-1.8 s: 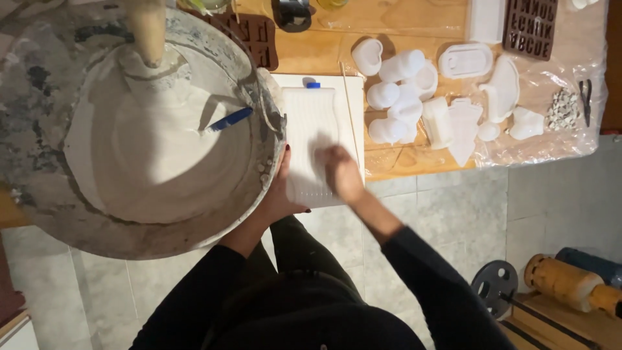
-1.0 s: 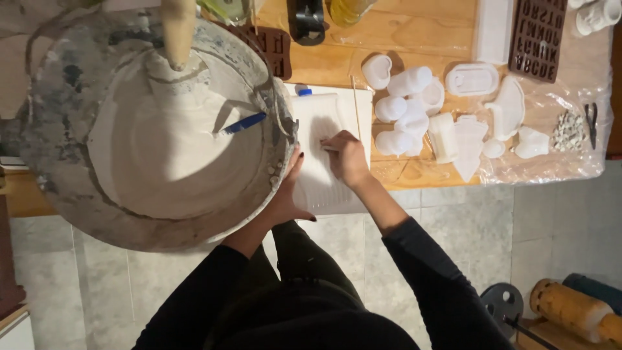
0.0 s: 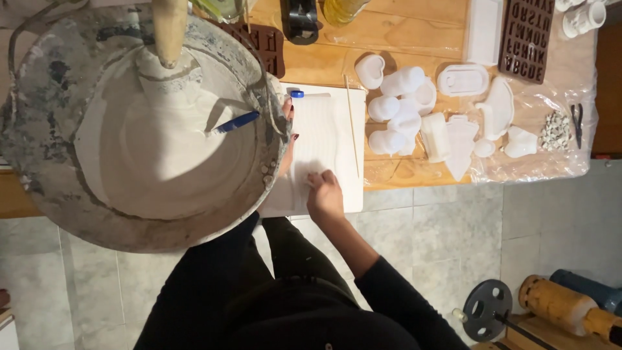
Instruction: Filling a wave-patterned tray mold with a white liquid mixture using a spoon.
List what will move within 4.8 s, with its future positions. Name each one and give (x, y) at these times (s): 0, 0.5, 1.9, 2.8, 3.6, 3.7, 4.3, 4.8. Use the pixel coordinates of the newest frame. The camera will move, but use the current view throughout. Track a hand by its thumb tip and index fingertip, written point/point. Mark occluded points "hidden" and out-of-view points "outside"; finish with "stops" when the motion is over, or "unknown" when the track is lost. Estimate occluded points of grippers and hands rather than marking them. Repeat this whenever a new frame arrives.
wave-patterned tray mold: (311, 154) (309, 154) (302, 147) (299, 145) (298, 153) stops
small crumpled white tissue: (312, 179) (302, 109) (299, 182) (286, 189) (292, 115) (302, 113) (308, 134) (314, 118)
left hand: (279, 221)/(266, 167) (254, 230)/(241, 176) (251, 219)/(241, 172) (258, 215)/(250, 172) (242, 204)/(235, 162) (242, 202)/(235, 160) (246, 188)/(242, 148) (242, 185)/(240, 146)
right hand: (318, 188)/(310, 178) (306, 114)/(301, 105) (308, 185)/(299, 179) (293, 197)/(282, 187) (299, 120)/(292, 111) (307, 119)/(299, 109) (319, 140)/(308, 132) (317, 126)/(311, 114)

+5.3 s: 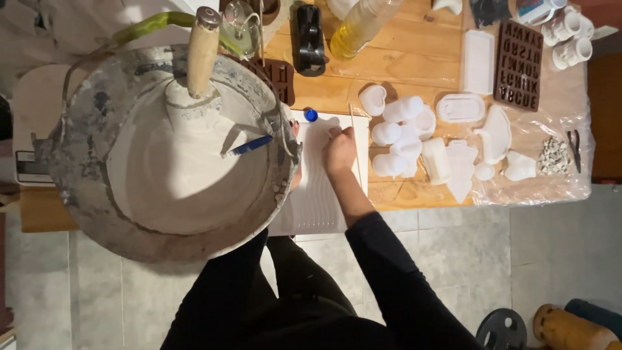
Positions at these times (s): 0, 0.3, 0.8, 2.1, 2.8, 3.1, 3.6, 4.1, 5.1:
wave-patterned tray mold: (311, 178) (313, 181) (309, 186) (314, 189) (305, 179) (301, 180) (311, 180) (304, 178) (297, 175)
small crumpled white tissue: (332, 133) (329, 133) (331, 165) (330, 225) (322, 141) (319, 176) (324, 192) (316, 197) (279, 212)
left hand: (314, 158)/(317, 120) (312, 158)/(317, 121) (318, 152)/(314, 121) (327, 137)/(323, 135) (309, 247)/(312, 248) (303, 232)/(312, 233) (305, 233)/(316, 238) (300, 229)/(309, 233) (292, 227)/(295, 222)
right hand: (333, 139)/(329, 131) (328, 140)/(324, 133) (329, 172)/(328, 170) (334, 244)/(324, 231) (325, 151)/(317, 141) (323, 187)/(313, 177) (326, 202)/(320, 191) (319, 206)/(310, 198) (286, 223)/(274, 211)

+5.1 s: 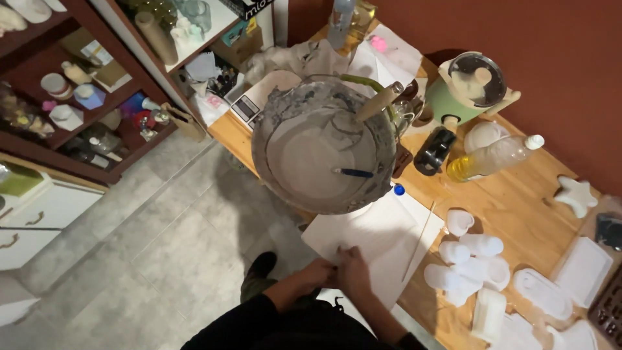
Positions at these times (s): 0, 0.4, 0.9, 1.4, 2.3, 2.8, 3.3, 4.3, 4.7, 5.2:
wave-patterned tray mold: (374, 238) (367, 242) (371, 241) (378, 243) (379, 246) (386, 243) (387, 243) (392, 252) stops
small crumpled white tissue: (343, 252) (378, 215) (386, 229) (401, 227) (423, 230) (388, 263) (420, 250) (428, 241) (423, 245) (418, 252)
left hand: (340, 275)/(343, 274) (338, 271)/(342, 281) (340, 272)/(346, 274) (345, 273)/(351, 275) (347, 282)/(354, 290) (347, 277)/(355, 285) (347, 279)/(356, 286) (422, 234)/(441, 220) (422, 231)/(434, 225) (420, 233)/(437, 225)
right hand: (342, 264)/(339, 248) (374, 224)/(373, 212) (392, 230)/(387, 225) (401, 231)/(400, 230) (419, 233)/(419, 232) (385, 270)/(383, 265) (417, 262)/(414, 250) (420, 247)/(419, 240) (417, 256)/(415, 248) (415, 265)/(412, 255)

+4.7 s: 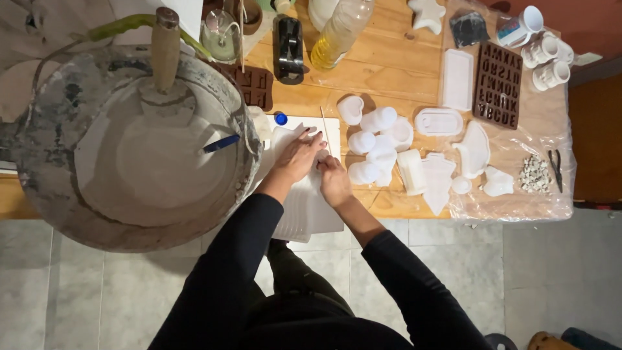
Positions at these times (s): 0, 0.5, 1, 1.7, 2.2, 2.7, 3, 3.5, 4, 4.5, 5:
wave-patterned tray mold: (299, 189) (299, 187) (296, 184) (284, 181) (289, 184) (287, 182) (282, 177) (280, 169) (279, 170) (267, 191) (267, 191)
small crumpled white tissue: (323, 159) (323, 170) (330, 210) (340, 229) (342, 235) (308, 203) (307, 197) (322, 214) (355, 208) (362, 197) (358, 191)
off-white stained rag: (259, 123) (259, 123) (259, 123) (259, 123) (259, 123) (259, 123) (259, 123) (239, 76) (239, 58) stops
left hand: (314, 148)/(321, 133) (314, 151)/(323, 132) (310, 153)/(325, 134) (323, 191)/(323, 187) (330, 198)/(329, 176) (271, 215)/(263, 194) (262, 168)/(249, 150) (247, 101)/(240, 77) (278, 187)/(267, 158) (259, 197)/(255, 194) (264, 199)/(254, 195)
right hand: (324, 173)/(318, 167) (326, 184)/(320, 176) (331, 216)/(327, 206) (342, 232)/(340, 229) (343, 237)/(340, 233) (320, 207)/(313, 185) (317, 197)/(310, 183) (334, 210)/(324, 208) (369, 208)/(365, 205) (371, 199)/(373, 198) (365, 209)/(378, 199)

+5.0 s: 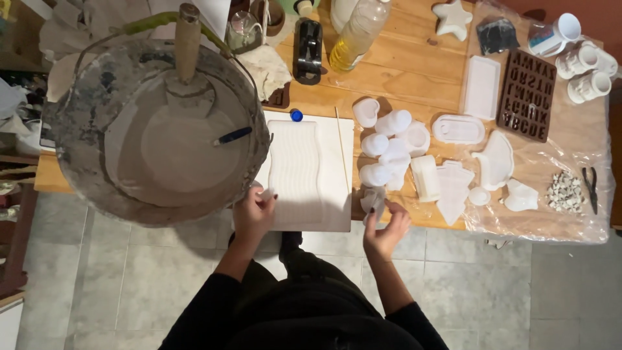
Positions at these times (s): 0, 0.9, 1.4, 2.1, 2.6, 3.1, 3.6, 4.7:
blue-handled spoon: (233, 136) (196, 121) (192, 140) (202, 101) (148, 139) (178, 121) (181, 120) (201, 156)
wooden-handled spatula: (186, 68) (186, 68) (186, 68) (82, 39) (3, 19) (61, 46) (76, 57) (59, 45)
left hand: (273, 197)/(264, 193) (78, 224)/(74, 212) (46, 49)/outside outside outside outside outside outside
right hand: (374, 213)/(388, 204) (202, 109)/(194, 101) (175, 146)/(186, 140) (186, 94)/(193, 96) (137, 140)/(128, 133) (178, 133)/(169, 119) (173, 120)/(173, 112) (197, 158)/(184, 156)

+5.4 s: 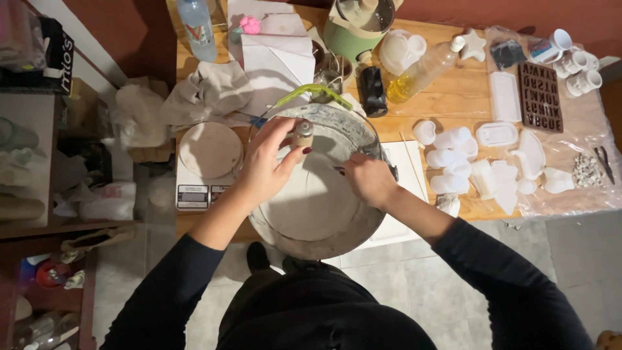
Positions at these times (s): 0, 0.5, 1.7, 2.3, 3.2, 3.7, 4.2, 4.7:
wave-patterned tray mold: (392, 228) (392, 228) (392, 228) (392, 228) (392, 228) (482, 213) (515, 285) outside
white square board: (400, 185) (400, 185) (400, 185) (400, 185) (400, 203) (397, 208) (415, 253) outside
blue bottle cap: hidden hidden hidden (387, 147) (387, 147) (391, 143) (413, 146) (413, 146)
thin wooden skewer: (413, 167) (413, 167) (413, 167) (413, 167) (432, 176) (435, 173) stops
blue-handled spoon: (339, 170) (332, 162) hidden (372, 206) stops
wooden-handled spatula: (300, 142) (274, 141) (281, 146) stops
left hand: (304, 149)/(300, 119) (279, 141)/(263, 119) (235, 258)/(231, 259) (331, 283)/(329, 276) (349, 248)/(349, 243) (356, 245)/(351, 243) (363, 290)/(359, 282) outside
right hand: (347, 176)/(346, 170) (341, 169)/(341, 159) (327, 190)/(328, 187) (518, 187)/(511, 197) (436, 202)/(441, 206) (376, 150)/(391, 139) (466, 262)/(469, 252) (484, 349)/(463, 342)

